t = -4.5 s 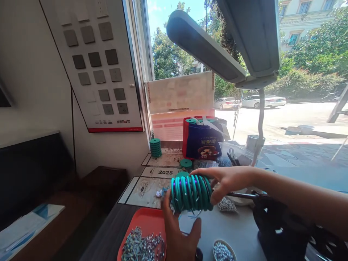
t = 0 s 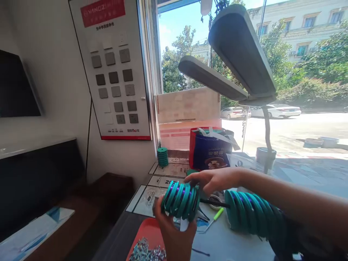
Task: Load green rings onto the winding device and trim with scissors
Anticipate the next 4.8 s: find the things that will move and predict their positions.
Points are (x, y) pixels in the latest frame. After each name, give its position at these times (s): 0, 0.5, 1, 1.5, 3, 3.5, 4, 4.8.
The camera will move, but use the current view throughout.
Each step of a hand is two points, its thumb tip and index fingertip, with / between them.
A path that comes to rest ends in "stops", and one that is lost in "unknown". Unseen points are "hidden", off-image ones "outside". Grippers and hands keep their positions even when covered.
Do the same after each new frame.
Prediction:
stack of green rings: (252, 214) (252, 214) (252, 214) (252, 214) (252, 214) (252, 214) (252, 214) (270, 223)
stack of green rings: (181, 201) (184, 198) (198, 202) (212, 203) (221, 206) (221, 206) (221, 206) (224, 206)
single green ring: hidden hidden hidden hidden (180, 181) (195, 186) (195, 189) (195, 189)
left hand: (189, 213)/(163, 196) (194, 207)/(166, 197) (203, 222)/(179, 206) (197, 212)/(192, 205) (188, 189)/(183, 174) (199, 187)/(196, 179) (200, 198)/(201, 171) (208, 207)/(206, 179)
right hand: (205, 197)/(183, 184) (199, 198)/(189, 183) (216, 200)/(200, 183) (205, 200)/(194, 180) (210, 173)/(204, 164) (246, 181)/(233, 169) (255, 207)/(237, 181) (265, 219)/(244, 186)

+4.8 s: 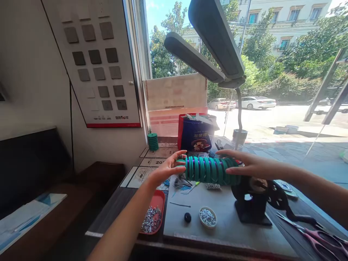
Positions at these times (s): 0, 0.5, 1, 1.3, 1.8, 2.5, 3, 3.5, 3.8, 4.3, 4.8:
black round nut: (188, 217) (188, 217) (188, 217) (188, 217) (188, 217) (188, 217) (188, 217) (189, 214) (182, 167) stops
left hand: (186, 168)/(187, 152) (195, 165)/(193, 153) (197, 165)/(193, 155) (193, 164)/(191, 154) (190, 164)/(191, 157) (191, 162)/(191, 153) (187, 211)/(188, 204) (187, 214)/(189, 209) (184, 166)/(181, 165) (188, 169)/(184, 165) (187, 165)/(185, 167)
right hand: (225, 171)/(215, 155) (231, 168)/(220, 156) (234, 161)/(221, 153) (235, 161)/(222, 155) (231, 173)/(219, 159) (240, 182)/(224, 153) (254, 171)/(241, 155) (268, 185)/(253, 168) (269, 190)/(255, 171) (270, 189)/(255, 173) (272, 191)/(257, 175)

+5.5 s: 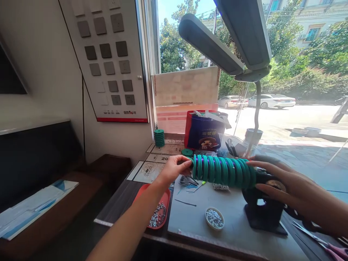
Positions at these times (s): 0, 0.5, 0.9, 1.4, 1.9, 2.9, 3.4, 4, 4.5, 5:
stack of green rings: (240, 174) (234, 172) (229, 170) (237, 174) (237, 171) (239, 172) (228, 172) (229, 172) (230, 170) (239, 173)
black winder crank handle: (309, 201) (297, 181) (296, 181) (314, 230) (322, 226) (302, 178) (300, 179) (294, 178) (315, 223) (310, 220)
left hand: (195, 160)/(192, 164) (192, 162)/(188, 159) (186, 149)/(189, 148) (194, 157)/(189, 170) (194, 158)/(191, 170) (192, 152)/(188, 170) (192, 159)/(192, 170) (191, 157)/(191, 172) stops
right hand: (257, 182)/(245, 163) (215, 170)/(212, 155) (217, 173)/(213, 157) (228, 167)/(220, 152) (243, 176)/(232, 156) (238, 183)/(234, 154) (222, 183)/(210, 157) (222, 177)/(210, 153) (223, 180)/(212, 149) (224, 177)/(210, 153)

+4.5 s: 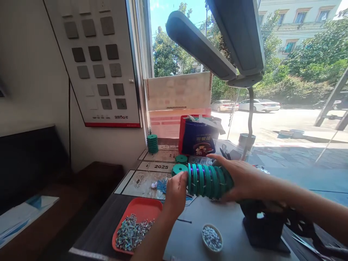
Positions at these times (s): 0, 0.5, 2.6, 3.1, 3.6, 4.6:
stack of green rings: (228, 183) (238, 187) (233, 183) (233, 183) (238, 182) (235, 177)
stack of green rings: (203, 181) (203, 180) (203, 179) (203, 179) (204, 178) (202, 173)
black winder crank handle: (326, 249) (321, 246) (297, 189) (324, 241) (318, 233) (299, 181)
right hand: (220, 195)/(207, 159) (221, 192)/(205, 163) (236, 192)/(224, 169) (240, 193)/(222, 179) (235, 174)/(224, 181) (235, 189)/(226, 164)

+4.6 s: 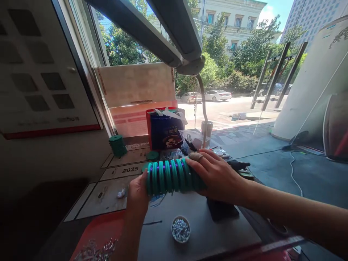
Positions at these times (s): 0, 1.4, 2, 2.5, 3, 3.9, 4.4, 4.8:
stack of green rings: (194, 174) (195, 174) (194, 176) (196, 177) (194, 178) (198, 182) stops
stack of green rings: (164, 177) (164, 180) (163, 180) (167, 182) stops
black winder crank handle: (239, 165) (263, 205) (264, 204) (254, 207) (239, 170) (280, 223) (247, 174) (247, 174)
right hand: (195, 185)/(185, 163) (196, 185)/(184, 167) (196, 176)/(187, 173) (199, 190)/(185, 167) (198, 187)/(185, 166) (194, 178)/(190, 170) (233, 209)/(224, 189) (211, 197)/(209, 205)

